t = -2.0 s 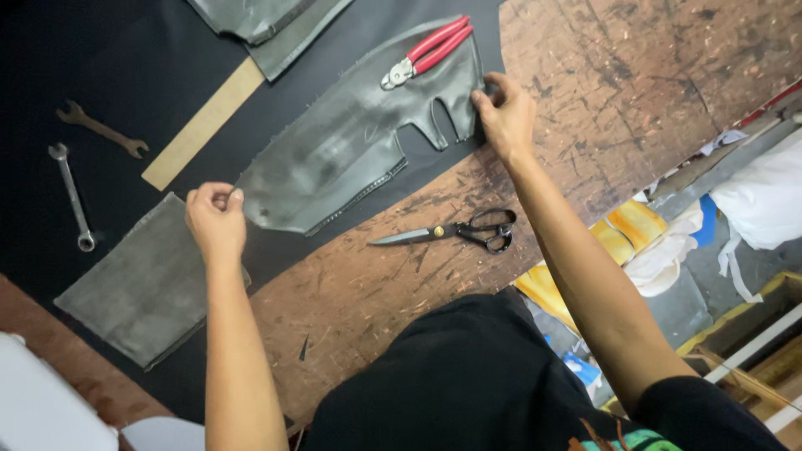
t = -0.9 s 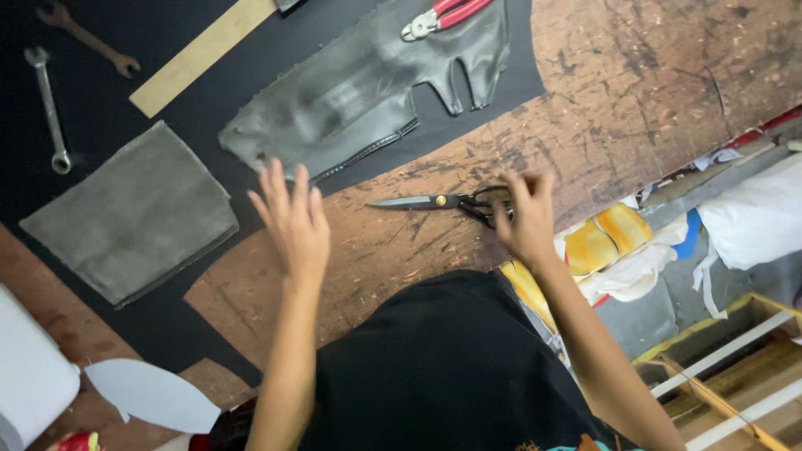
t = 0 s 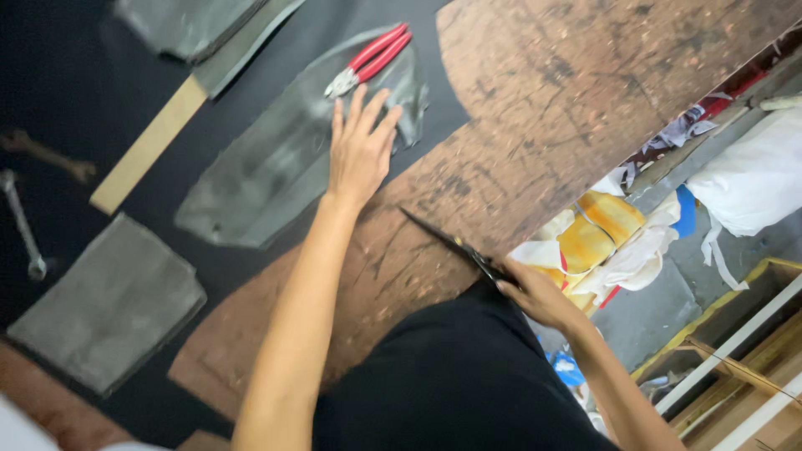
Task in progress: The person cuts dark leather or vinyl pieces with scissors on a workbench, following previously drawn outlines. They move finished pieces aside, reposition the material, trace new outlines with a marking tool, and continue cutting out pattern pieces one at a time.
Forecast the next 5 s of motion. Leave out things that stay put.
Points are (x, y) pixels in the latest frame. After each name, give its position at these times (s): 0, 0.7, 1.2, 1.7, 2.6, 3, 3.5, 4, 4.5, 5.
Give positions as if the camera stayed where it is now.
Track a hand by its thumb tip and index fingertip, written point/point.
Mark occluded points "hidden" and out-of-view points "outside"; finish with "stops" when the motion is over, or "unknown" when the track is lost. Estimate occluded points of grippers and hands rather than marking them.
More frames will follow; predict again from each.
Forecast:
black-handled scissors: (464, 248) (492, 221) (489, 213) (486, 205) (476, 172) (468, 154) (459, 130) (449, 102) (451, 99) (459, 93)
left hand: (392, 135)/(397, 112) (415, 145)/(420, 118) (419, 143)/(422, 118) (419, 142)/(425, 116) (424, 145)/(428, 116) (424, 144)/(429, 115) (424, 145)/(429, 118) (425, 145)/(429, 117) (429, 143)/(424, 95) (425, 140)/(366, 56)
right hand: (499, 285)/(497, 267) (518, 265)/(505, 249) (511, 256)/(501, 242) (505, 249)/(497, 233) (495, 222)/(489, 207) (486, 206)/(480, 193) (479, 182)/(473, 172) (470, 159)/(465, 149) (476, 153)/(468, 146) (493, 141)/(479, 137)

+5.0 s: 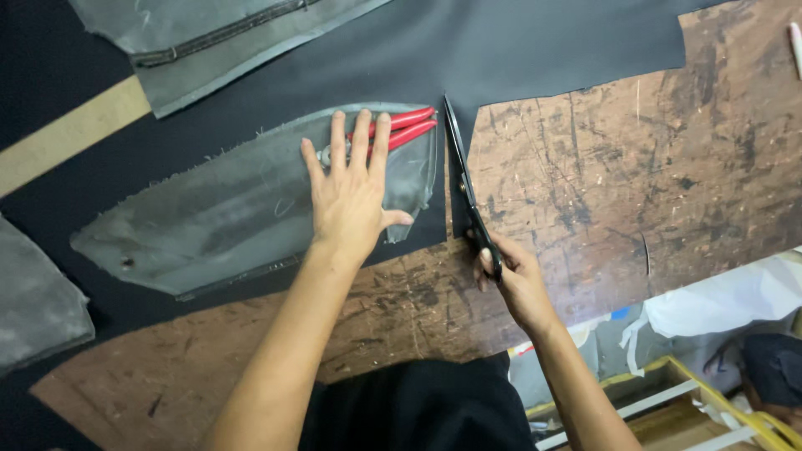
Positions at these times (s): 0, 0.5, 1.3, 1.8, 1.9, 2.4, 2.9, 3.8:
black-handled scissors: (469, 188) (510, 142) (506, 94) (470, 78) (462, 76) (403, 73) (337, 81) (227, 126)
left hand: (412, 225)/(381, 114) (408, 226)/(380, 117) (412, 229)/(386, 120) (416, 228)/(393, 119) (417, 228)/(394, 118) (417, 221)/(399, 111) (414, 176)/(406, 103) (440, 171)/(429, 105)
right hand: (482, 253)/(471, 233) (561, 187)/(541, 166) (595, 104)/(557, 92) (567, 76)/(522, 67) (568, 67)/(513, 62) (490, 60)/(448, 54) (417, 50)/(374, 56) (290, 102)/(256, 94)

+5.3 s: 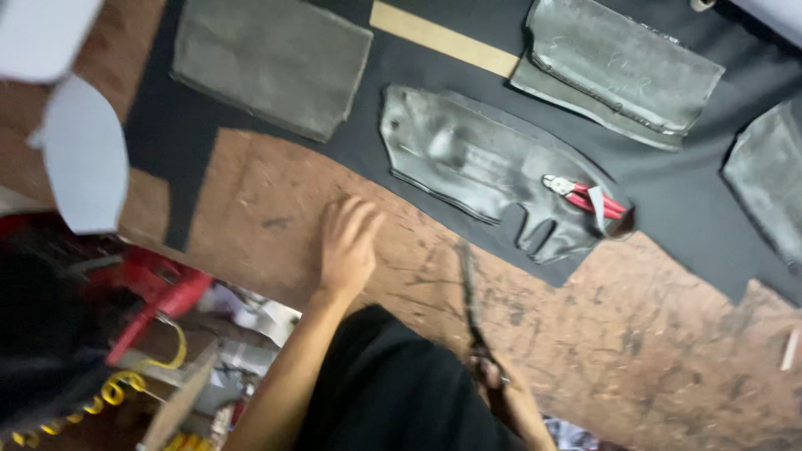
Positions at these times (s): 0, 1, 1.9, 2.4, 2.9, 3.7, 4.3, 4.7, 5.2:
black-handled scissors: (476, 328) (337, 227) (350, 180) (356, 156) (345, 194) (601, 352) (620, 343) stops
notched gray leather template: (491, 165) (491, 165) (491, 165) (491, 165) (491, 165) (491, 165) (491, 165) (488, 182) (448, 250)
red-handled pliers: (581, 195) (581, 195) (581, 195) (581, 195) (581, 195) (581, 195) (581, 195) (569, 211) (533, 273)
black vinyl panel: (506, 236) (506, 236) (506, 236) (506, 236) (506, 236) (506, 236) (502, 238) (492, 251) (458, 316)
left hand: (376, 231)/(386, 212) (328, 184)/(338, 163) (323, 187)/(335, 164) (321, 189)/(333, 166) (320, 179)/(331, 160) (368, 218)/(368, 196) (379, 164)/(367, 165) (369, 181)/(364, 185) (328, 263)/(323, 268)
right hand: (488, 364)/(479, 351) (320, 282)/(325, 266) (330, 232)/(334, 222) (334, 211)/(341, 199) (329, 246)/(333, 233) (560, 370)/(584, 367) (556, 265)/(576, 266) (549, 280)/(555, 285) (517, 345)/(524, 347)

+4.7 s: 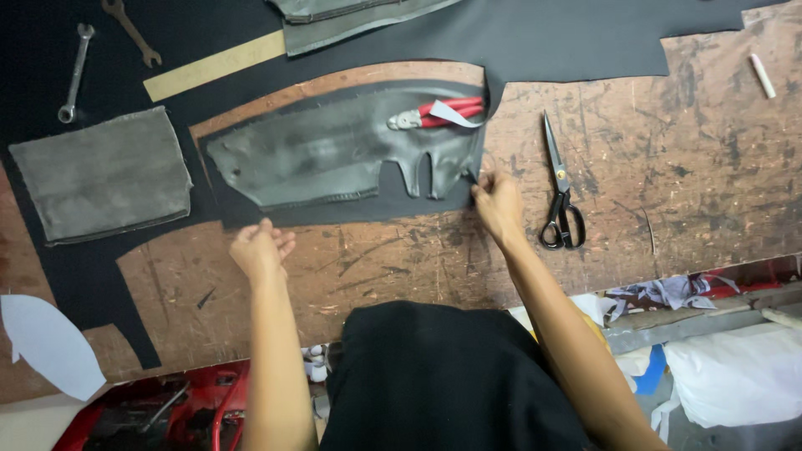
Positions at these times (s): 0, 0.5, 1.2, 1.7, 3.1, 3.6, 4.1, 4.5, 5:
notched gray leather template: (345, 145) (365, 221) (360, 227) stops
red-handled pliers: (431, 115) (449, 189) (443, 191) stops
black vinyl panel: (391, 198) (411, 269) (406, 264) stops
tan straightedge strip: (214, 66) (214, 66) (214, 66) (214, 66) hidden (368, 292) (366, 298) (372, 295) (373, 294)
left hand: (266, 214)/(267, 219) (290, 298)/(292, 304) (261, 311)/(253, 306) (251, 319)/(240, 312) (253, 369)/(248, 366) (261, 320)/(260, 309) (253, 321)/(243, 319) (258, 316)/(254, 314) (261, 320)/(257, 320)
right hand: (473, 183)/(482, 183) (495, 256)/(503, 254) (699, 121)/(710, 103) (502, 87)/(497, 72) unknown

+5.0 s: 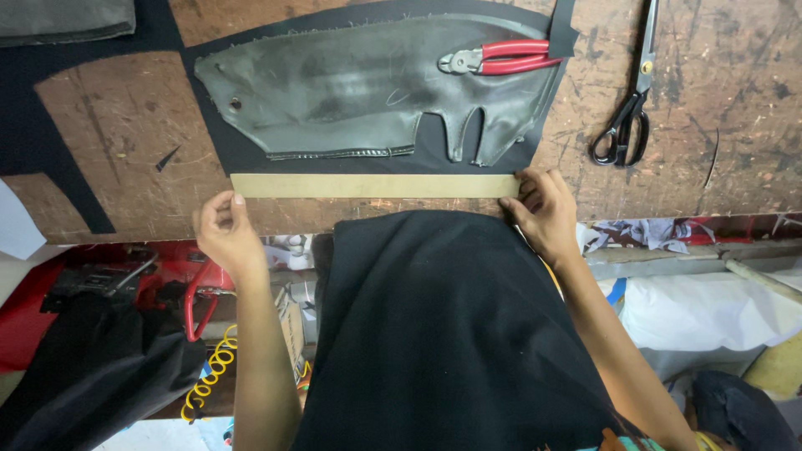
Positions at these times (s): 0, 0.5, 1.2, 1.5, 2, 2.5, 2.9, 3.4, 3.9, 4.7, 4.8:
left hand: (237, 197)/(232, 196) (239, 204)/(236, 204) (245, 202)/(234, 198) (247, 202)/(235, 195) (247, 204)/(237, 196) (247, 204)/(237, 198) (290, 206)/(249, 198) (319, 201)/(249, 200) (273, 202)/(245, 194) (266, 213)/(248, 197) (265, 214)/(249, 197)
right hand: (502, 202)/(518, 176) (506, 203)/(520, 178) (506, 203)/(522, 177) (508, 203)/(525, 176) (508, 204)/(525, 177) (508, 203)/(525, 177) (528, 189)/(534, 173) (396, 76)/(395, 61) (526, 194)/(543, 175) (518, 203)/(531, 195) (518, 201)/(532, 194)

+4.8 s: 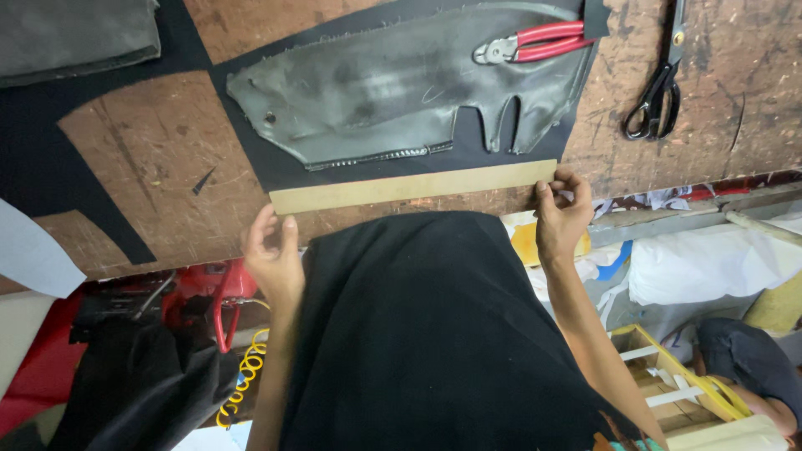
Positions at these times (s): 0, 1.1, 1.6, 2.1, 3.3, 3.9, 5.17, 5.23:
black-handled scissors: (673, 53) (673, 53) (673, 53) (673, 53) (673, 53) (673, 53) (642, 78) (648, 87)
tan straightedge strip: (414, 187) (385, 188) (389, 181) (405, 176) (394, 174) (400, 176) hidden hidden
white marking pencil: hidden outside outside hidden (459, 159) (625, 96) (689, 48) (689, 48)
left hand: (292, 222)/(273, 207) (353, 194)/(296, 193) (393, 185)/(320, 182) (411, 190)/(330, 188) (419, 182)/(340, 184) (420, 198)/(388, 166) unknown
right hand: (541, 182)/(554, 173) (575, 155)/(584, 136) outside outside (494, 147)/(464, 148) (645, 108)/(639, 91) (654, 138)/(650, 121) (668, 149)/(659, 137)

